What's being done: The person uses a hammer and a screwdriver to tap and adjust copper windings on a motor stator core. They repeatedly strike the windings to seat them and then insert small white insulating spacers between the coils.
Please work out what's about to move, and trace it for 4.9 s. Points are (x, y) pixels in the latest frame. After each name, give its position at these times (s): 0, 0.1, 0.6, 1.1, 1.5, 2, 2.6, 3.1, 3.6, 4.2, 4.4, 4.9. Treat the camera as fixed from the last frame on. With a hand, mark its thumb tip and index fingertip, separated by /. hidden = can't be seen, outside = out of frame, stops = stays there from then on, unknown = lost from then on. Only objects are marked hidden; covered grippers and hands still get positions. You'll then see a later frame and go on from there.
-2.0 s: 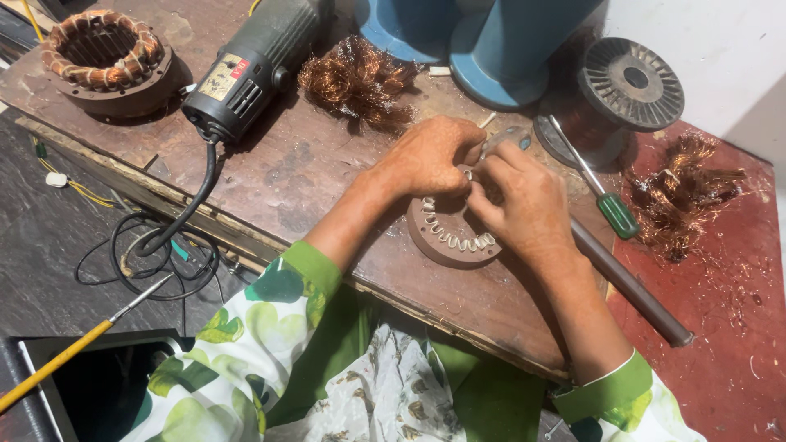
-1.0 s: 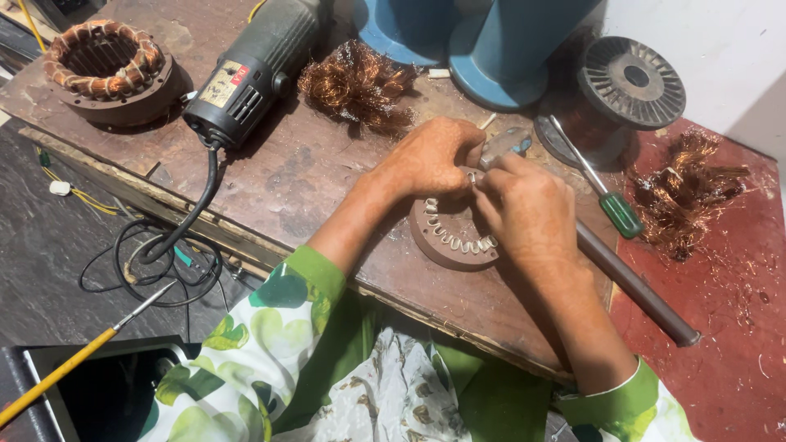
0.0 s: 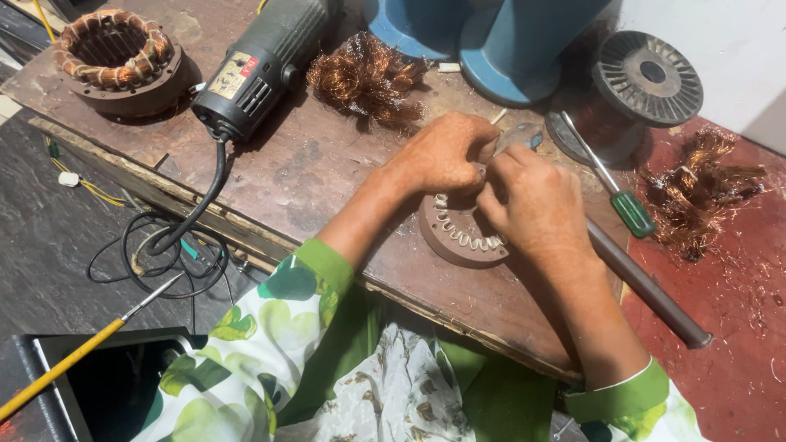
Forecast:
small white insulating strip: (480, 169) (477, 166) (505, 205) (534, 245) stops
left hand: (468, 178)/(472, 161) (471, 177)/(476, 159) (470, 175)/(477, 157) (481, 193)/(489, 162) (479, 192)/(475, 169) (483, 194)/(480, 178) (467, 194)/(475, 182) (466, 193)/(473, 180) (460, 195)/(477, 181) (464, 192)/(478, 180) (466, 188)/(476, 179) (468, 176)/(472, 169)
right hand: (482, 191)/(497, 177) (479, 193)/(496, 168) (481, 198)/(492, 164) (511, 171)/(519, 165) (502, 186)/(503, 174) (513, 193)/(501, 178) (514, 195)/(501, 177) (510, 192)/(503, 178) (509, 192)/(500, 177) (499, 183)/(492, 170) (494, 186)/(492, 173) (481, 186)/(493, 173)

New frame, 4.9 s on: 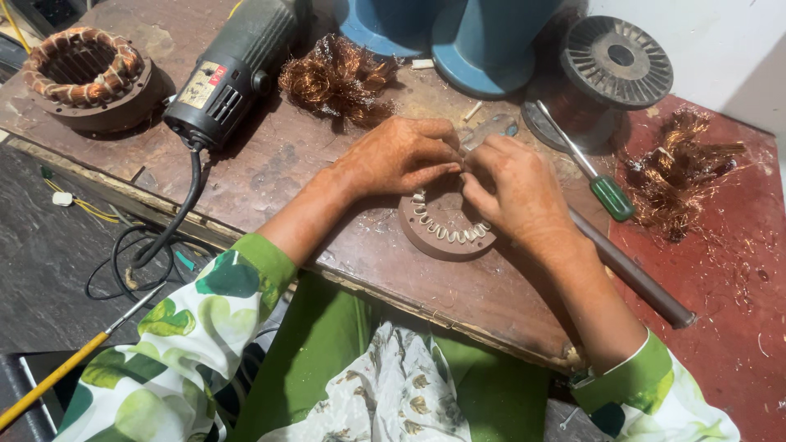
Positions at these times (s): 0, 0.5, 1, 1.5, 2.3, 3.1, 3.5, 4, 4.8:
small white insulating strip: hidden hidden hidden hidden (466, 170) (525, 127) hidden hidden hidden
left hand: (452, 172)/(457, 164) (453, 169)/(459, 161) (451, 150)/(440, 154) (460, 156)/(458, 153) (469, 172)/(474, 150) (460, 185)/(475, 165) stops
right hand: (466, 181)/(477, 167) (470, 183)/(482, 163) (470, 178)/(485, 164) (510, 128)/(517, 124) (477, 176)/(482, 161) (550, 116)/(560, 119) (501, 174)/(507, 166) (493, 194)/(511, 182) (487, 191)/(495, 174)

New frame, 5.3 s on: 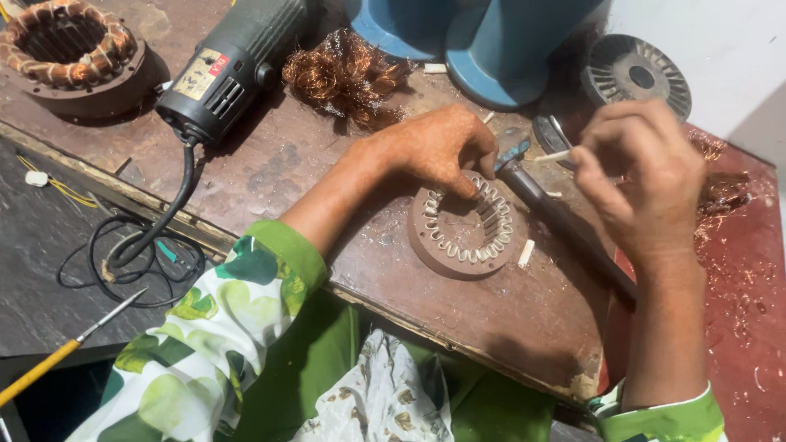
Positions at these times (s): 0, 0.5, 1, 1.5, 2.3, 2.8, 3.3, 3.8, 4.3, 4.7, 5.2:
small white insulating strip: hidden hidden hidden hidden hidden hidden (474, 184) (504, 145) (501, 157) (495, 156) (496, 161)
left hand: (472, 196)/(484, 177) (450, 192)/(452, 174) (459, 176)/(450, 176) (456, 173)/(450, 174) (457, 174)/(449, 175) (454, 173)/(451, 174) (461, 175)/(456, 173) (481, 167)/(486, 150) (485, 170)/(476, 169) (493, 169)/(479, 169) (494, 168)/(478, 160)
right hand: (569, 145)/(587, 148) (492, 189)/(505, 173) (476, 198)/(482, 185) (474, 195)/(484, 184) (474, 203)/(479, 190) (472, 196)/(481, 180) (479, 191)/(486, 180) (529, 151)/(532, 142) (517, 160)/(523, 138) (507, 161)/(506, 145) (499, 165)/(505, 161)

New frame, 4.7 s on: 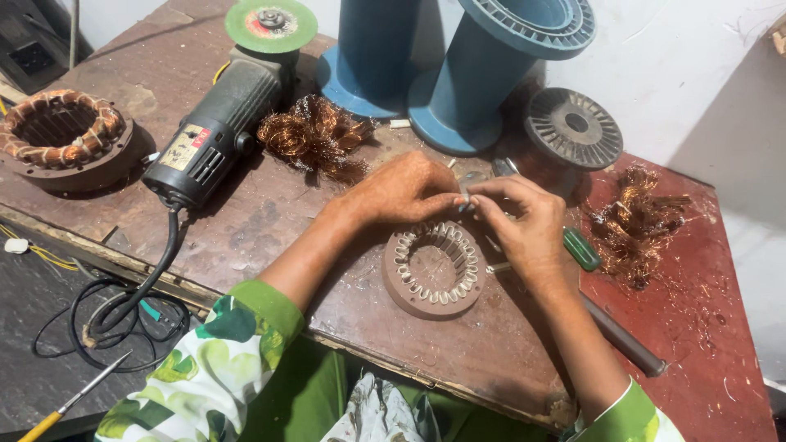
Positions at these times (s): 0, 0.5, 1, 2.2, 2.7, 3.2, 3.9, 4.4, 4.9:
small white insulating strip: (465, 194) (467, 199) hidden (453, 230) (449, 228) hidden hidden hidden hidden
left hand: (464, 207)/(452, 207) (465, 205)/(451, 198) (458, 202)/(450, 201) (439, 237)/(443, 218) (435, 235)/(437, 218) (436, 235)/(434, 218) (441, 205)/(406, 216) (453, 185)/(437, 200) (433, 208)/(417, 207)
right hand: (477, 198)/(474, 183) (471, 202)/(476, 197) (471, 206)/(483, 207) (462, 244)/(471, 227) (458, 236)/(470, 227) (523, 182)/(531, 177) (442, 235)/(454, 206) (441, 227)/(445, 215) (437, 226)/(443, 210)

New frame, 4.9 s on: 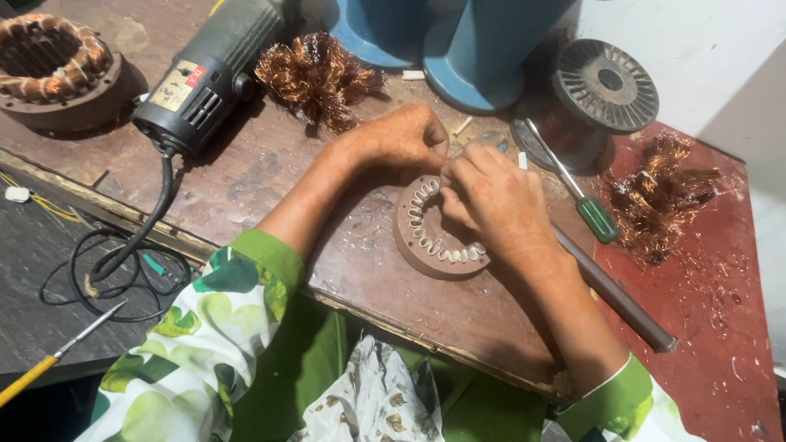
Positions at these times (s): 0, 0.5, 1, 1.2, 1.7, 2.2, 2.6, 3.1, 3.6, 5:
small white insulating strip: hidden hidden (465, 162) (519, 140) (527, 162) stops
small white insulating strip: hidden hidden hidden hidden hidden hidden hidden (453, 185) (520, 140) hidden
left hand: (442, 173)/(426, 171) (453, 175)/(433, 170) (463, 176)/(438, 171) (460, 176)/(433, 170) (453, 174)/(431, 170) (456, 176)/(430, 171) (452, 176)/(430, 171) (456, 175)/(435, 173) (463, 179)/(431, 171) (453, 176)/(427, 171)
right hand: (445, 191)/(453, 175) (445, 195)/(449, 178) (480, 161)/(491, 148) (540, 141)/(550, 131) (458, 195)/(463, 182) (453, 190)/(463, 177) (452, 192)/(463, 176) (453, 196)/(460, 181) (530, 138)/(540, 138) (458, 195)/(466, 183)

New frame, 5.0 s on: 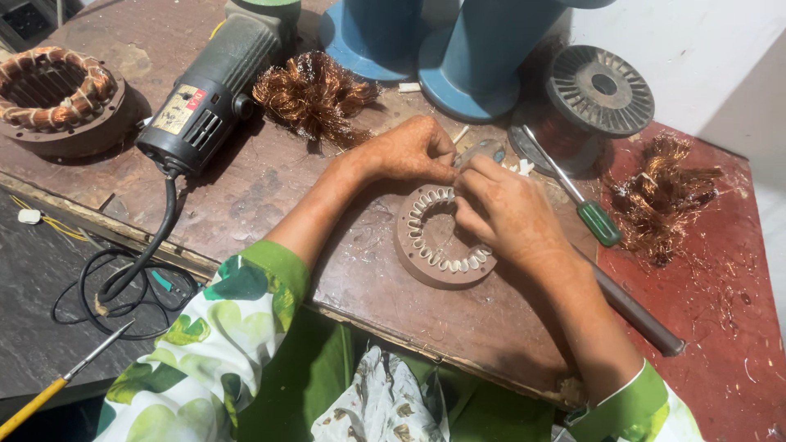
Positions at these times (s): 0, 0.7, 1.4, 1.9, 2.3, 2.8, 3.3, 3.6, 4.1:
right hand: (459, 203)/(467, 190) (492, 187)/(509, 176) (465, 211)/(463, 193) (456, 199)/(466, 188) (480, 181)/(494, 171) (494, 174)/(499, 164) (456, 207)/(462, 193) (453, 211)/(455, 194) (457, 203)/(461, 186)

